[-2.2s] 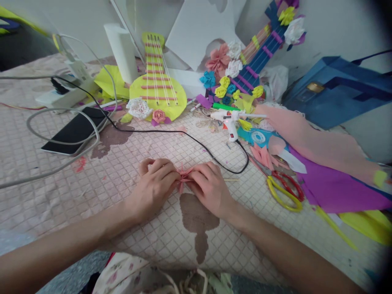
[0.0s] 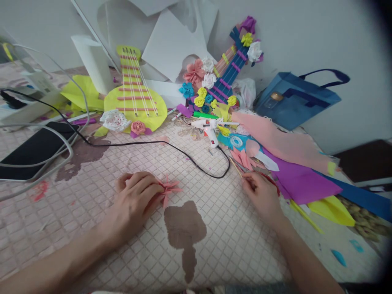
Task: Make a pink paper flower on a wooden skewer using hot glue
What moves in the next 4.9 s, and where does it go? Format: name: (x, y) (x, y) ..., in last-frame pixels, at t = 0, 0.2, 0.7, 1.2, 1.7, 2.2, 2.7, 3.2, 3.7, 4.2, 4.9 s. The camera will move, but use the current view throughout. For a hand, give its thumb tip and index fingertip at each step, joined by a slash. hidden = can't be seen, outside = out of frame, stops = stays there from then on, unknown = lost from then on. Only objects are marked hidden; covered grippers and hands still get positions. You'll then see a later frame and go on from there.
wooden skewer: (246, 181) (249, 183) (247, 180) (227, 164) stops
white hot glue gun: (209, 128) (209, 128) (209, 128) (207, 126) (216, 140) (205, 178) (199, 180) (199, 180) (198, 181) (202, 183) (215, 180)
left hand: (162, 194)/(164, 193) (162, 193)/(164, 192) (162, 194)/(166, 194) (161, 195)/(165, 196) (163, 196)/(165, 194) (165, 196)/(166, 195) (165, 196)/(166, 195) (165, 196)/(166, 196) (165, 195)/(167, 195) (165, 195)/(165, 195) (167, 191)/(164, 182)
right hand: (246, 181)/(244, 178) (247, 176)/(245, 173) (236, 163)/(235, 162) (204, 137)/(210, 139) (215, 154)/(224, 161) (210, 194)/(206, 190) (206, 196)/(206, 194) (205, 196)/(206, 194) (204, 196)/(208, 195) (207, 196)/(212, 190) (218, 194)/(214, 187)

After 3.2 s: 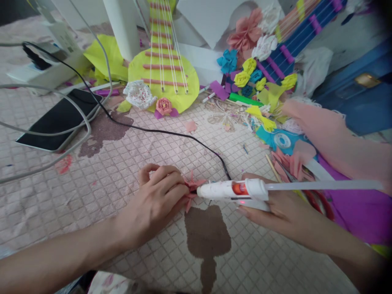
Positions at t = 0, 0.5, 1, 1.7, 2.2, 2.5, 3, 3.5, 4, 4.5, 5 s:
white hot glue gun: (239, 191) (239, 193) (243, 194) (264, 196) (277, 177) (277, 146) (256, 129) (259, 130) (262, 131) (256, 130) (256, 131)
left hand: (189, 197)/(189, 196) (190, 196)/(191, 196) (190, 195)/(189, 195) (191, 190)/(189, 179) stops
right hand: (239, 209)/(240, 204) (239, 209)/(243, 207) (241, 208)/(249, 203) (256, 210)/(252, 199) (261, 192)/(255, 182) (261, 162)/(262, 160) (246, 144)/(249, 137) (251, 149)/(258, 135) (256, 150)/(260, 140) (251, 150)/(255, 139) (258, 149)/(265, 142)

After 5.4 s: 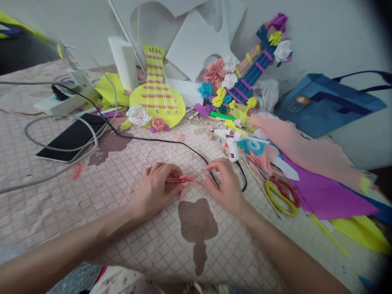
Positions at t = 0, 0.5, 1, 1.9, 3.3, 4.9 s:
left hand: (184, 185)/(180, 178) (180, 184)/(179, 178) (179, 183)/(179, 178) (177, 177)/(178, 174) (169, 174)/(170, 177) (165, 168)/(168, 166)
right hand: (210, 174)/(211, 171) (189, 183)/(187, 180) (189, 183)/(188, 180) (195, 177)/(193, 173) (204, 174)/(200, 178) (290, 150)/(282, 161)

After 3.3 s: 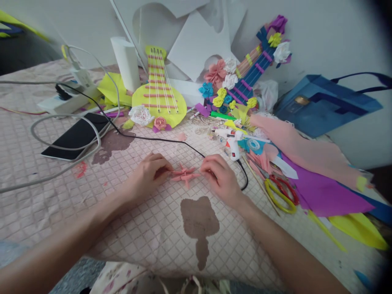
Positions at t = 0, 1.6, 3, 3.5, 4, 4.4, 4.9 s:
left hand: (172, 172)/(173, 175) (167, 167)/(170, 164) (175, 169)/(173, 168) (178, 161)/(181, 161) (176, 164)/(175, 162) (195, 175)/(194, 165) (185, 152)/(179, 160)
right hand: (206, 171)/(202, 176) (290, 149)/(282, 159) (225, 170)/(225, 175) (208, 181)/(204, 181) (202, 178)/(198, 175) (208, 174)/(204, 172) (216, 168)/(212, 163)

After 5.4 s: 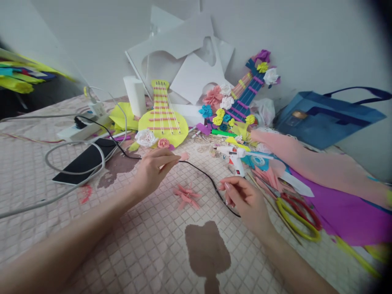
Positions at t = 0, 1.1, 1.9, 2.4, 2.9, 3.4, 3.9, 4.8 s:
wooden skewer: (276, 212) (276, 212) (276, 212) (274, 206) (247, 200) (220, 203) (218, 201) (219, 208)
left hand: (176, 161)/(181, 161) (170, 184)/(170, 181) (173, 184)/(172, 185) (175, 186)/(177, 184) (179, 191)/(179, 192) (182, 180)/(185, 182) (181, 202)/(176, 196) (185, 206)/(185, 202)
right hand: (227, 184)/(222, 184) (234, 199)/(232, 204) (268, 194)/(271, 197) (265, 193)/(268, 196) (247, 202)/(244, 203) (212, 205)/(202, 202) (210, 203)/(200, 203) (204, 205)/(197, 204)

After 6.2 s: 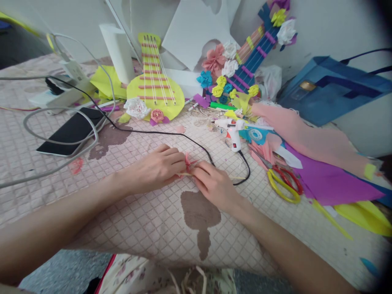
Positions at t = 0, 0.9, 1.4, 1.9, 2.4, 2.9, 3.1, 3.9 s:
right hand: (195, 176)/(189, 175) (193, 177)/(188, 175) (190, 176)/(187, 176) stops

